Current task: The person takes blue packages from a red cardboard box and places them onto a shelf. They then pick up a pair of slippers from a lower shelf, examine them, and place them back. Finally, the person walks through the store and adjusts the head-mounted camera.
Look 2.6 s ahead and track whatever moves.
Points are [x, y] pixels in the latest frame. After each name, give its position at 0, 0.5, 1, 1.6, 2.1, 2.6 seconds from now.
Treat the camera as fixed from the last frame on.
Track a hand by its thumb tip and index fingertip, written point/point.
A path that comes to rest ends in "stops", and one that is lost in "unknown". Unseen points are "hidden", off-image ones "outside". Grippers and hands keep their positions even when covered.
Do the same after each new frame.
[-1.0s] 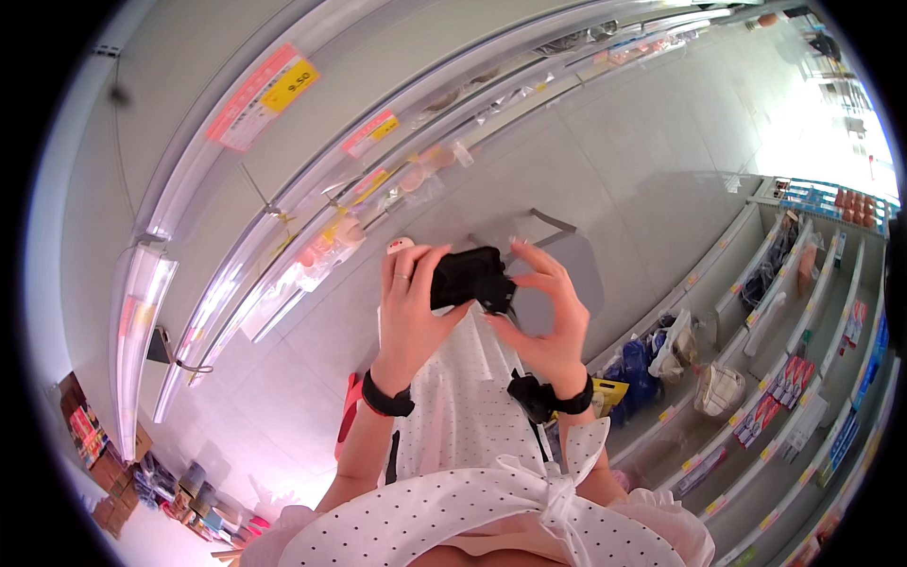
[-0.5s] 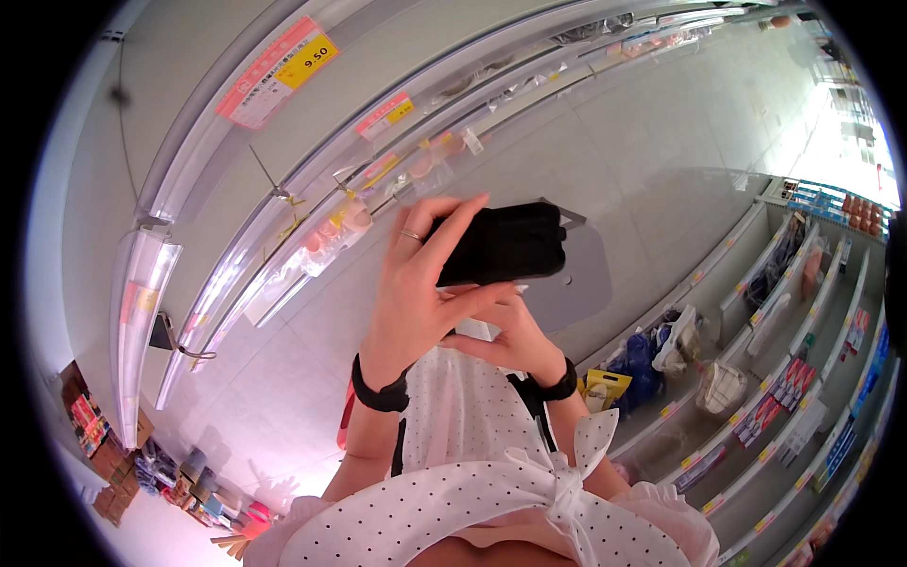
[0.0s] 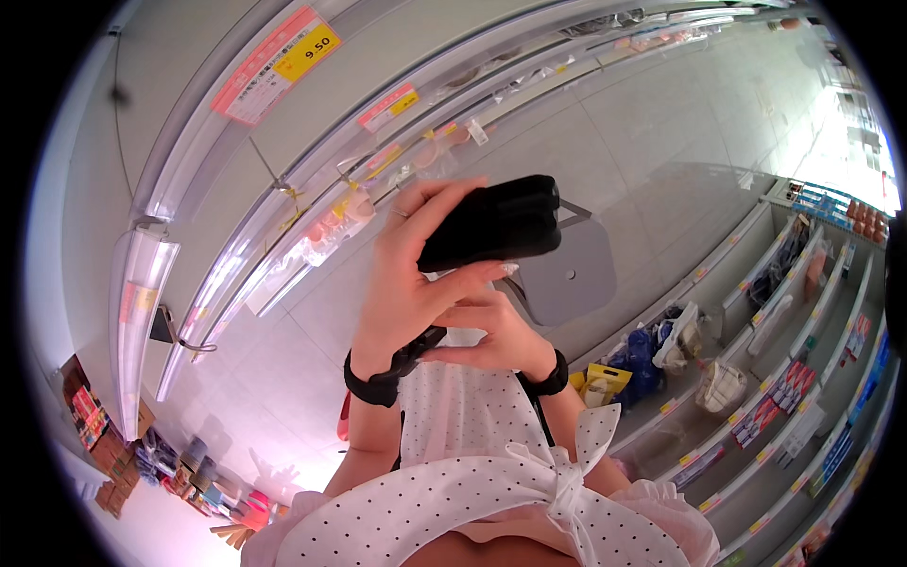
black rectangular case: [495, 224] [490, 254] [481, 272] [502, 183] [509, 178] [531, 168]
left hand: [480, 271]/[482, 190] [482, 291]/[475, 217] [449, 276]/[433, 267] [508, 308]/[516, 283] [500, 319]/[504, 298] [514, 356]/[514, 325]
right hand: [433, 353]/[421, 316] [500, 310]/[508, 235] [488, 310]/[509, 238] [524, 190]/[523, 188] [536, 180]/[529, 183] [563, 173]/[552, 173]

